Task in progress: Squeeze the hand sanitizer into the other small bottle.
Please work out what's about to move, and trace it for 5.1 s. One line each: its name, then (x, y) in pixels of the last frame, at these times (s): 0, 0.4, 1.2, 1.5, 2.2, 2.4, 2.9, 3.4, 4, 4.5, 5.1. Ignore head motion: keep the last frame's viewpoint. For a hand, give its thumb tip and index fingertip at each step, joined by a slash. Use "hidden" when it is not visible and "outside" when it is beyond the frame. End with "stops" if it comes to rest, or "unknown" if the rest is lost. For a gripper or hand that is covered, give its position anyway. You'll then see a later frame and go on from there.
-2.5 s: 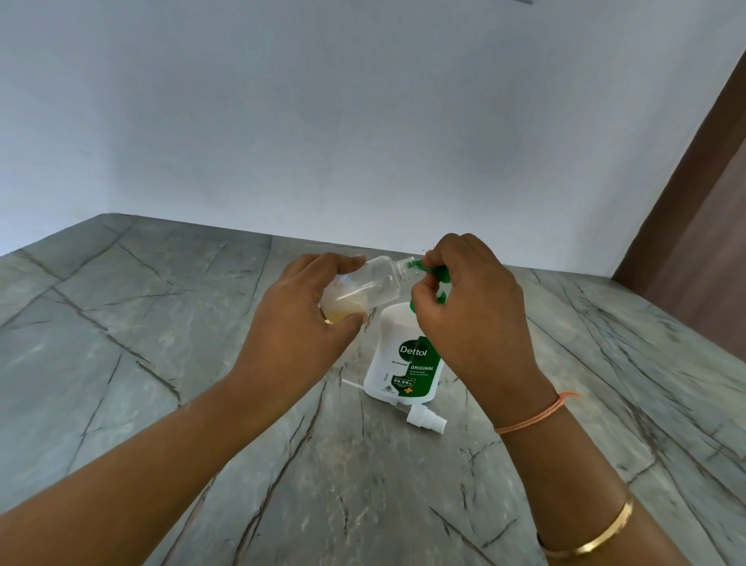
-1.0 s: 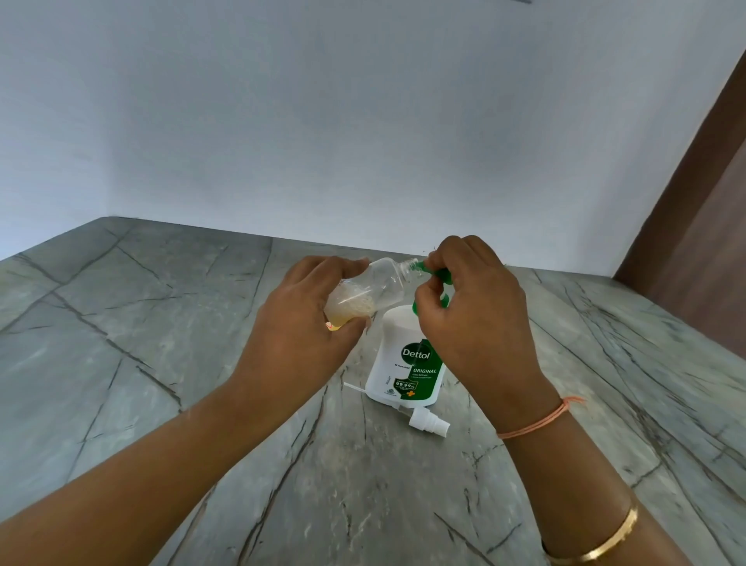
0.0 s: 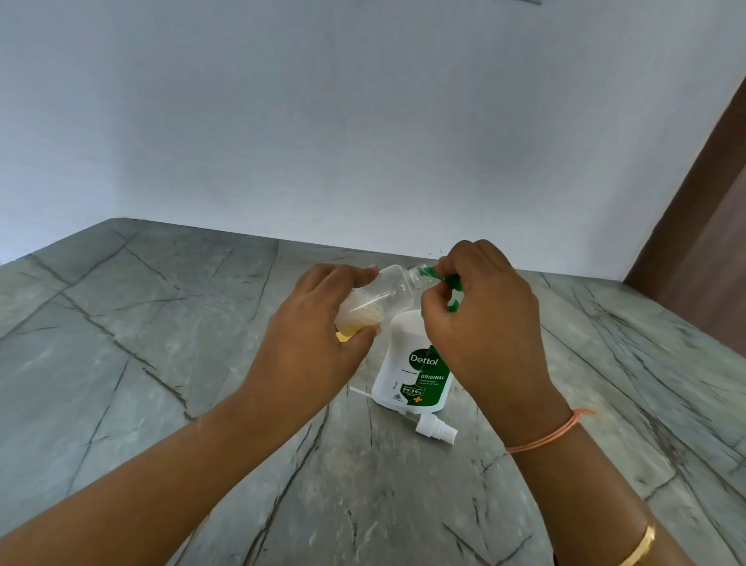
left hand: (381, 325)/(378, 269) (380, 326)/(374, 271) (382, 325)/(377, 269) (383, 327)/(375, 272) (382, 326)/(371, 274) (384, 331)/(374, 276) (386, 327)/(373, 275) (384, 329)/(373, 276) (386, 336)/(374, 289) (387, 329)/(373, 279) (385, 327)/(372, 276)

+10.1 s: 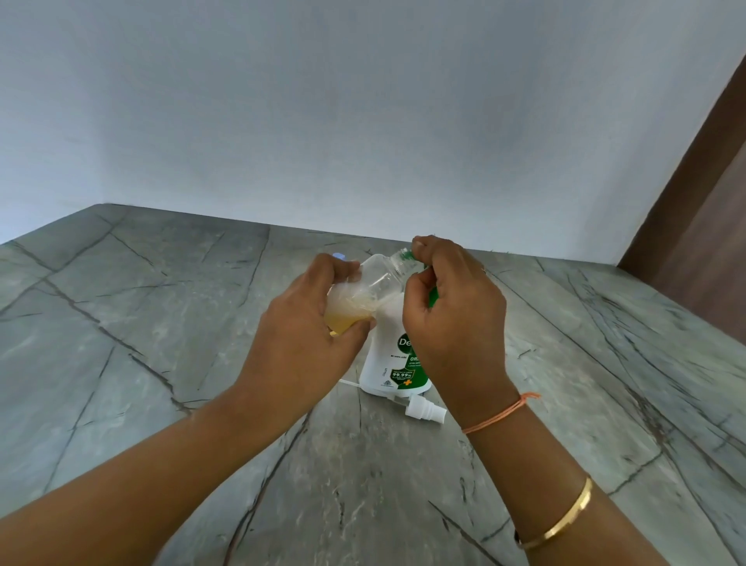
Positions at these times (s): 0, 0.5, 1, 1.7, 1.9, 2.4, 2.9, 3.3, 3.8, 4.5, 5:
right hand: (421, 268)/(414, 251) (422, 261)/(414, 251) (423, 270)/(413, 256) (426, 277)/(416, 251) (426, 269)/(415, 253) (431, 273)/(417, 257) (429, 275)/(417, 258) (428, 268)/(416, 252) (427, 279)/(417, 261) (431, 285)/(417, 264) (434, 271)/(417, 251)

